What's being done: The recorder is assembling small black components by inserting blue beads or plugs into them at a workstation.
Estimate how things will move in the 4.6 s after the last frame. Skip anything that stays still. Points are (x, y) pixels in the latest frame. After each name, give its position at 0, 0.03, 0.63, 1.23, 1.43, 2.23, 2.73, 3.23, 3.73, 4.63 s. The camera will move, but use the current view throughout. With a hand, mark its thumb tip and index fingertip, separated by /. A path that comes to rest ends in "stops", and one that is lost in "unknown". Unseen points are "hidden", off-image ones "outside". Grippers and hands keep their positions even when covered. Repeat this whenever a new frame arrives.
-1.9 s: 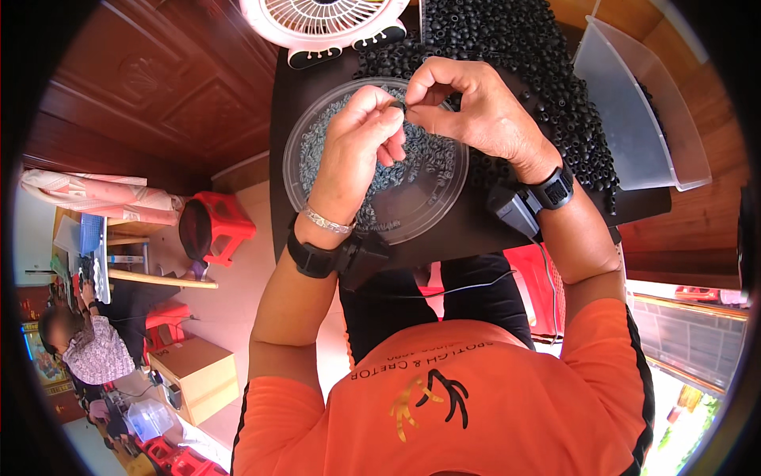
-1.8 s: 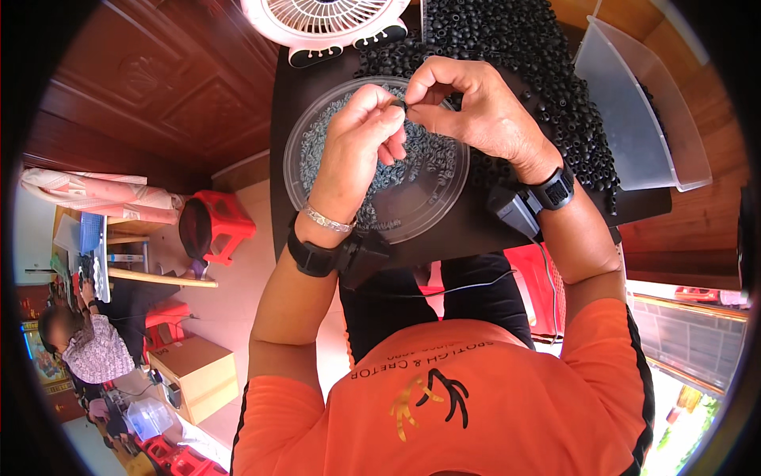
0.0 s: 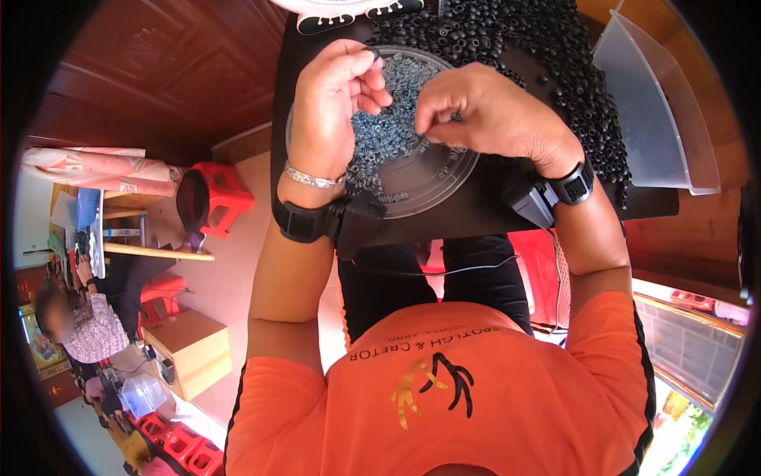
small black round component: (373, 54) (372, 53) (367, 52) (403, 78) (403, 77) (377, 66) (382, 69) (411, 81) (407, 77) (402, 77)
small blue plug: hidden hidden hidden (411, 69) (405, 68) (409, 96) (407, 67) (414, 70) (419, 66) (428, 59)
left hand: (363, 57)/(378, 66) (356, 54)/(374, 62) (353, 53)/(369, 61) (391, 74)/(407, 84) (384, 74)/(404, 85) (357, 62)/(378, 78) (367, 67)/(383, 79) (398, 79)/(412, 91) (390, 69)/(410, 79) (385, 72)/(401, 85)
right hand: (436, 126)/(427, 118) (434, 139)/(423, 132) (420, 161)/(421, 156) (420, 62)/(413, 64) (412, 70)/(407, 73) (423, 103)/(419, 95) (418, 71)/(411, 67) (427, 71)/(417, 65) (420, 86)/(409, 63) (435, 67)/(423, 55)

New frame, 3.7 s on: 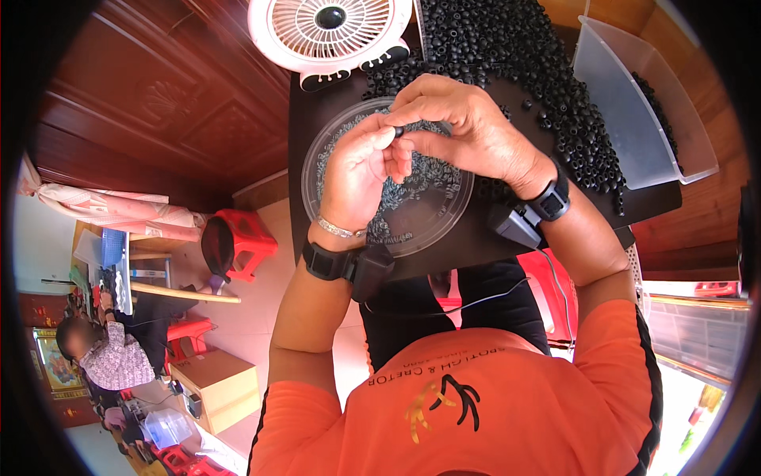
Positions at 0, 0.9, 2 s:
right hand: (409, 138)/(396, 119) (422, 115)/(411, 106) (412, 110)/(402, 101)

